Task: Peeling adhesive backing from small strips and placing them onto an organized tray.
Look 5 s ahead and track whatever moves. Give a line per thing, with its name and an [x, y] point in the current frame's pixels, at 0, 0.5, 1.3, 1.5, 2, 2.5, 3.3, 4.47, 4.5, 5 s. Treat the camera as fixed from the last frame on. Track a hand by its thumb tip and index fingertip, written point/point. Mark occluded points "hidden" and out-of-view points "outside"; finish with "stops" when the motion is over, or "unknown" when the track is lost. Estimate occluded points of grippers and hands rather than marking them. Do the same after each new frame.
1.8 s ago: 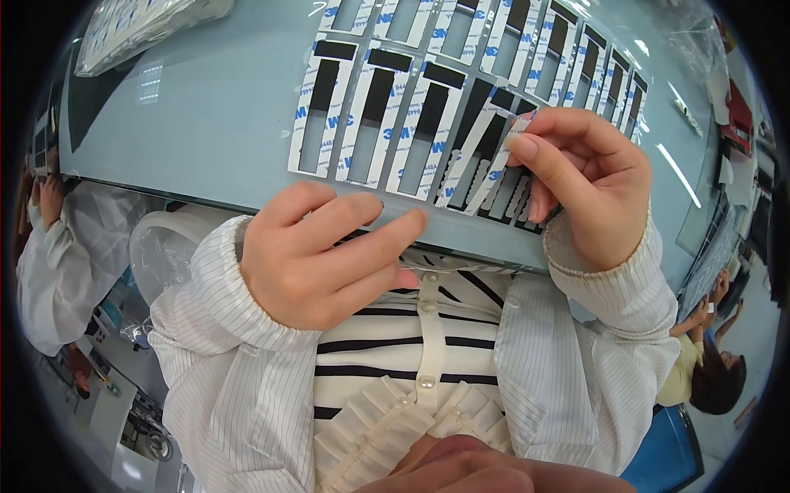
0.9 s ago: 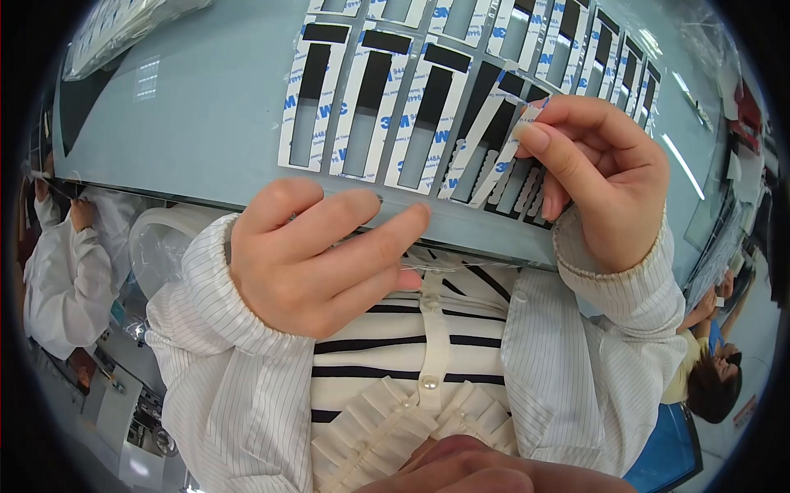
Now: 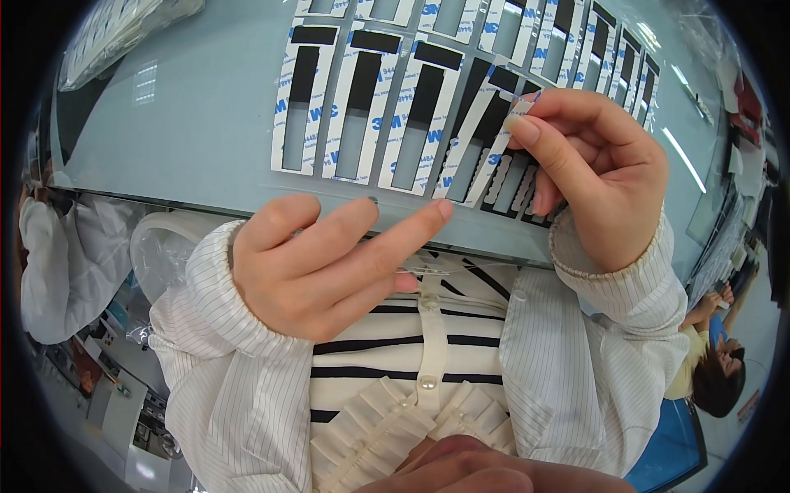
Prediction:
white 3M adhesive frame strip: hidden hidden hidden hidden hidden hidden [510, 315] [497, 323] [495, 325] [567, 367]
backing sheet with 3M adhesive strips: [430, 270] [431, 265] [444, 266] [442, 265] [447, 267] [450, 268] [453, 307] [445, 281] [442, 281] [476, 287]
left hand: [406, 272]/[349, 261] [406, 259]/[373, 236] [434, 273]/[381, 265] [434, 274]/[398, 254] [434, 275]/[407, 253] [423, 275]/[412, 250] [415, 330]/[402, 298] [453, 277]/[436, 260] [450, 268]/[426, 251] [436, 263]/[403, 245]
right hand: [522, 131]/[521, 106] [521, 134]/[520, 107] [519, 129]/[524, 107] [516, 124]/[522, 104] [536, 111]/[559, 76] [482, 220]/[483, 78] [527, 295]/[514, 286] [530, 321]/[527, 331] [525, 326]/[521, 339] [595, 348]/[597, 350]

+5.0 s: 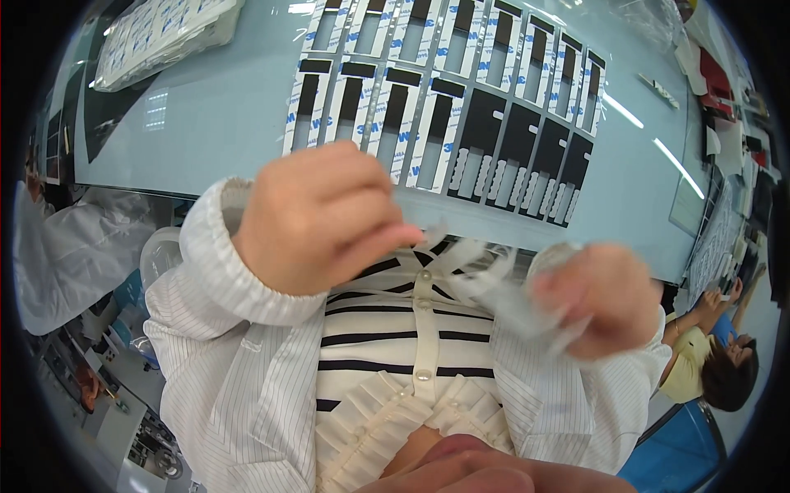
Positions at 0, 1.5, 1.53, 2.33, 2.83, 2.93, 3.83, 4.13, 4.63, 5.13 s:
white 3M adhesive frame strip: [525, 314] [479, 152] [478, 152] [480, 153] [481, 154] [479, 153] [476, 149] stops
backing sheet with 3M adhesive strips: [438, 253] [440, 252] [440, 253] [440, 255] [443, 260] [442, 257] [447, 255] [451, 253] [459, 254] [461, 255]
left hand: [403, 234]/[373, 215] [403, 257]/[386, 237] [403, 257]/[386, 238] [401, 257]/[381, 242] [406, 259]/[371, 260] [406, 255]/[373, 249] [430, 264]/[381, 260] [423, 261]/[409, 239] [439, 264]/[394, 260] [431, 265]/[429, 234]
right hand: [552, 296]/[550, 291] [512, 139]/[508, 125] [512, 138]/[508, 124] [512, 138]/[508, 125] [512, 140]/[510, 124] [510, 138]/[507, 122] [505, 141]/[503, 122] [513, 142]/[514, 122] [512, 136]/[510, 122] [525, 141]/[548, 90]

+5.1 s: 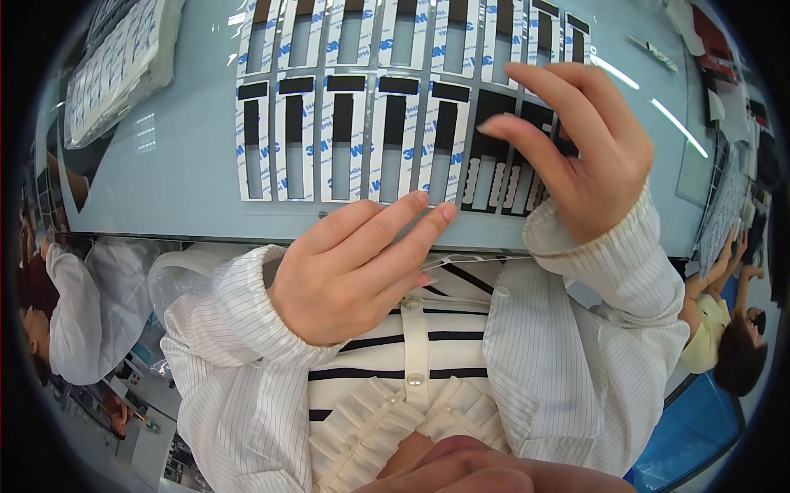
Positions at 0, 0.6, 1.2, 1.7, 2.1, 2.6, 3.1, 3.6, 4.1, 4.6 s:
white 3M adhesive frame strip: hidden hidden hidden [460, 327] [465, 329] [456, 287] [509, 340] [536, 179] [495, 155] [494, 157]
backing sheet with 3M adhesive strips: [444, 260] [446, 258] [425, 282] [415, 324] [407, 313] [393, 283] [397, 286] [390, 281] [438, 278] [444, 282]
left hand: [415, 274]/[407, 243] [406, 272]/[406, 244] [381, 290]/[371, 278] [403, 336]/[411, 250] [410, 329]/[420, 307] [416, 293]/[415, 267] [422, 273]/[411, 256] [396, 297]/[389, 274] [418, 263]/[419, 255] [421, 269]/[422, 258]
right hand: [501, 129]/[519, 68] [447, 169]/[420, 111] [484, 314]/[459, 242] [503, 294]/[487, 296] [464, 298]/[444, 302] [504, 276]/[477, 248] [531, 308]/[543, 313] [577, 160]/[567, 137] [521, 137]/[514, 120] [525, 142]/[518, 123]

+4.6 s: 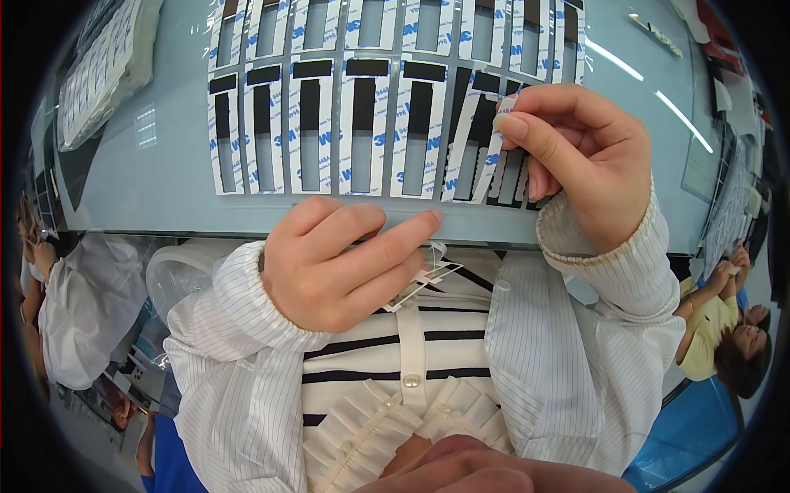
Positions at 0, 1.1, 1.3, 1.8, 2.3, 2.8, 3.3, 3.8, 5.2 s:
backing sheet with 3M adhesive strips: [425, 277] [432, 283] [430, 283] [429, 284] [428, 287] [432, 283] [439, 283] [445, 274] [451, 272]
left hand: [401, 263]/[401, 252] [409, 265]/[400, 255] [407, 265]/[398, 255] [406, 269]/[402, 261] [399, 251]/[373, 270] [402, 252]/[388, 257] [408, 253]/[400, 256] [424, 259]/[394, 263] [432, 267]/[418, 254]

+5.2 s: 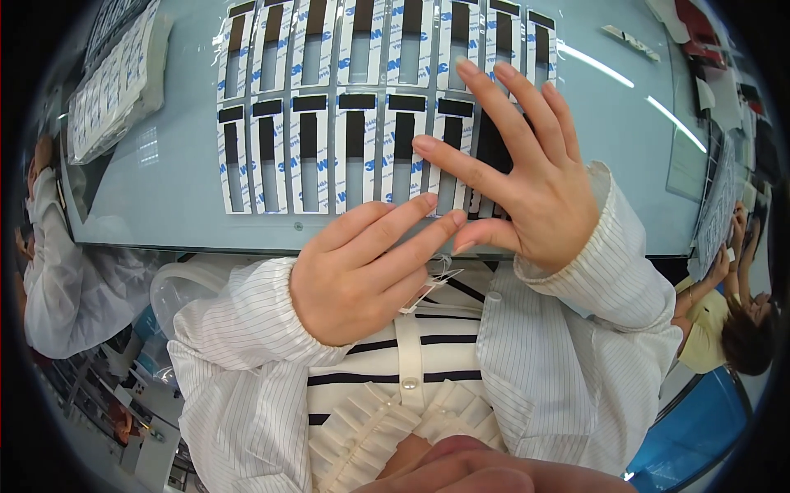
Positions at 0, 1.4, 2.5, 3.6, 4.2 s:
white 3M adhesive frame strip: hidden [397, 296] [401, 285] [575, 301] [494, 181]
backing sheet with 3M adhesive strips: [432, 282] [360, 293] [362, 287] [390, 277] [444, 282]
left hand: [415, 279]/[402, 267] [385, 323]/[352, 306] [378, 307]/[376, 281] [388, 248]/[366, 249] [429, 280]/[420, 265]
right hand: [447, 253]/[433, 148] [428, 269]/[390, 248] [452, 260]/[430, 238] [585, 285]/[595, 268] [523, 162]/[519, 147]

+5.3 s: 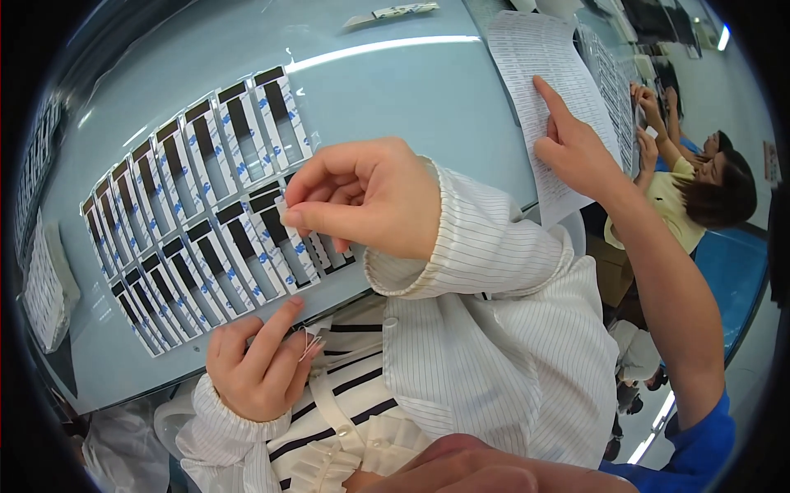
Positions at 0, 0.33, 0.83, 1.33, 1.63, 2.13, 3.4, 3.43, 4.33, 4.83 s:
white 3M adhesive frame strip: [280, 246] [282, 247] [286, 245] [286, 246] [287, 244] [290, 244] [285, 246] [285, 246] [281, 267] [286, 248]
backing sheet with 3M adhesive strips: [312, 341] [310, 341] [312, 338] [314, 340] [317, 338] [316, 336] [311, 331] [312, 330] [311, 325] [319, 323]
left hand: [301, 346]/[292, 342] [301, 346]/[292, 337] [303, 345]/[294, 336] [306, 345]/[297, 337] [310, 345]/[299, 336] [307, 345]/[299, 337] [306, 340]/[297, 332] [305, 339]/[296, 332] [301, 335]/[292, 330] [310, 334]/[303, 327]

